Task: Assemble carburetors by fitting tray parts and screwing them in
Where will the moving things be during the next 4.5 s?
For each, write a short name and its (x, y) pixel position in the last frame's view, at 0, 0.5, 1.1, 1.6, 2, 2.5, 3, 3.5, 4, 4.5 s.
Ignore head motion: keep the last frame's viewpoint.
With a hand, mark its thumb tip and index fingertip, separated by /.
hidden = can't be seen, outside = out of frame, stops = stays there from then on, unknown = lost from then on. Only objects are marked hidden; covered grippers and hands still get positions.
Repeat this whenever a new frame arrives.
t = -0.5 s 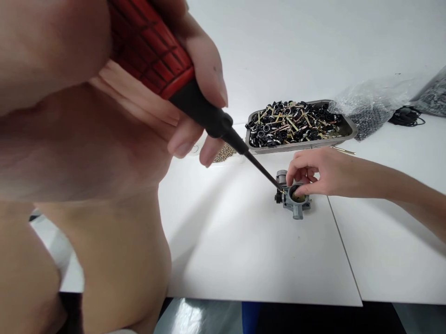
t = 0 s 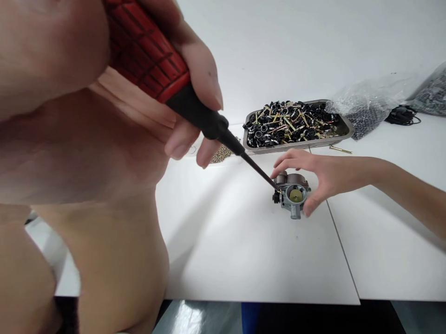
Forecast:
red-handled screwdriver: hidden hidden (271, 127) (278, 130) (307, 123) (308, 129) (300, 129) (294, 121) (287, 116) (286, 113)
right hand: (297, 213)/(274, 182) (293, 221)/(270, 197) (294, 222)/(272, 199) (293, 222)/(272, 199) (290, 224)/(273, 199) (288, 225)/(272, 199) (287, 223)/(272, 199) (289, 223)/(272, 200) (287, 221)/(272, 200) (287, 219)/(272, 199)

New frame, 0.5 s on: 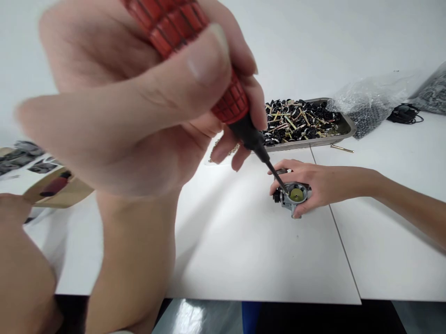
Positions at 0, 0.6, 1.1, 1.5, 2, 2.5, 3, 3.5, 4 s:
red-handled screwdriver: hidden (276, 128) (282, 131) (311, 125) (311, 131) (304, 130) (298, 123) (291, 118) (291, 115)

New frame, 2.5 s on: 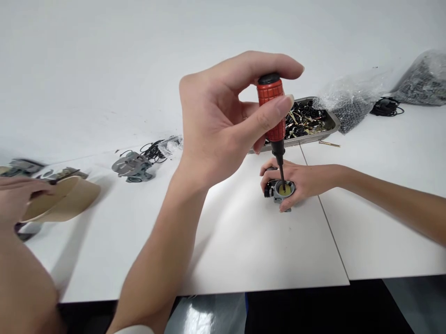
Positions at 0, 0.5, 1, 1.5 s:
red-handled screwdriver: (275, 128) (267, 122) (262, 118) (256, 116)
left hand: (288, 102)/(300, 76) (280, 91)/(295, 66) (277, 93)/(288, 57) (286, 97)/(296, 47)

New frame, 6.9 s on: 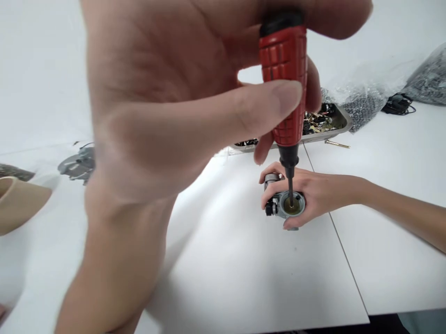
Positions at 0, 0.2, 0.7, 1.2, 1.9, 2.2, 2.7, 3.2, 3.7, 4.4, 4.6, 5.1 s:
grey carburetor with brass plate: (286, 202) (287, 203) (287, 203) (289, 205) (291, 206) (292, 207) (306, 253) (306, 253) (328, 255) (294, 201) (291, 199) (290, 199)

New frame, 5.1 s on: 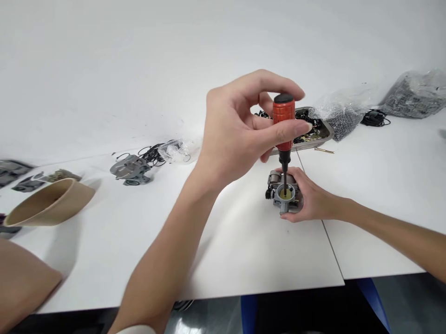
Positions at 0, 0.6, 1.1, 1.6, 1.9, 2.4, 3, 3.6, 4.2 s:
red-handled screwdriver: (284, 139) (279, 140) (281, 141) (274, 142) (283, 143) (284, 142) (281, 140) (282, 143) (253, 162)
grey carburetor with brass plate: (284, 193) (283, 193) (283, 193) (283, 194) (284, 194) (283, 193) (284, 194) (283, 193) (306, 199)
left hand: (311, 123)/(301, 96) (301, 121)/(301, 99) (311, 117)/(273, 123) (294, 126)/(283, 122) (312, 119)/(301, 120) (317, 130)/(277, 120) (302, 112)/(301, 98) (304, 110)/(296, 102) (243, 155)/(235, 151)
right hand: (284, 215)/(276, 172) (284, 214)/(276, 174) (284, 214)/(273, 175) (285, 214)/(273, 177) (285, 214)/(274, 177) (285, 214)/(273, 177) (285, 214)/(272, 176) (285, 215)/(272, 177) (310, 203)/(299, 195)

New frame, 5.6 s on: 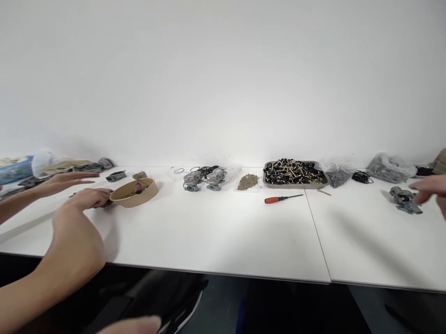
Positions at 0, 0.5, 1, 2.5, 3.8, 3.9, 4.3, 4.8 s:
grey carburetor: (216, 178) (216, 178) (216, 178) (310, 217) (301, 222) stops

